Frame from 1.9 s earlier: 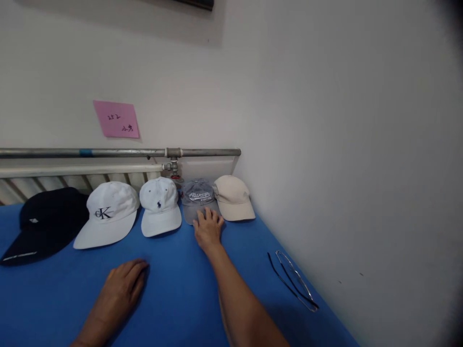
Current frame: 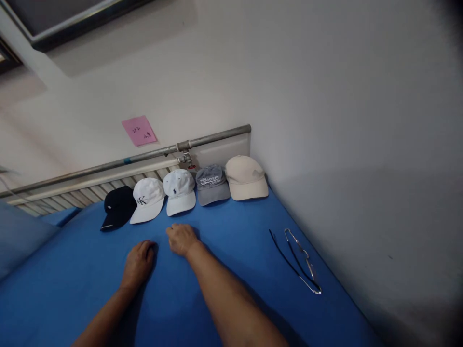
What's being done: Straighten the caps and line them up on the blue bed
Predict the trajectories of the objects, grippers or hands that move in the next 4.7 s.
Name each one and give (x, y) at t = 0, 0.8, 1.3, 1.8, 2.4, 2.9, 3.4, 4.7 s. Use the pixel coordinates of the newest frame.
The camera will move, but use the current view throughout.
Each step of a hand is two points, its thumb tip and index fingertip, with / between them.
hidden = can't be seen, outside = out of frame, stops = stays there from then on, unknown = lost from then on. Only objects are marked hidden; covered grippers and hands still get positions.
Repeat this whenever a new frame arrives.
left hand: (153, 247)/(156, 244) (153, 247)/(156, 245) (168, 242)/(173, 238) (181, 235)/(183, 226) (178, 238)/(184, 231) (136, 236)/(129, 219) (128, 233)/(114, 213) (155, 243)/(156, 228)
right hand: (170, 237)/(169, 235) (172, 233)/(172, 233) (175, 232)/(173, 231) (180, 227)/(175, 227) (188, 227)/(182, 228) (189, 217)/(196, 195) (185, 214)/(192, 188) (248, 190)/(250, 195)

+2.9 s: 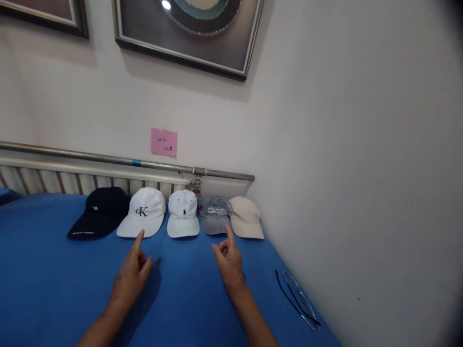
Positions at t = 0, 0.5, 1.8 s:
left hand: (151, 254)/(140, 231) (153, 249)/(137, 221) (159, 266)/(155, 247)
right hand: (215, 244)/(223, 224) (219, 241)/(232, 219) (254, 230)/(254, 235)

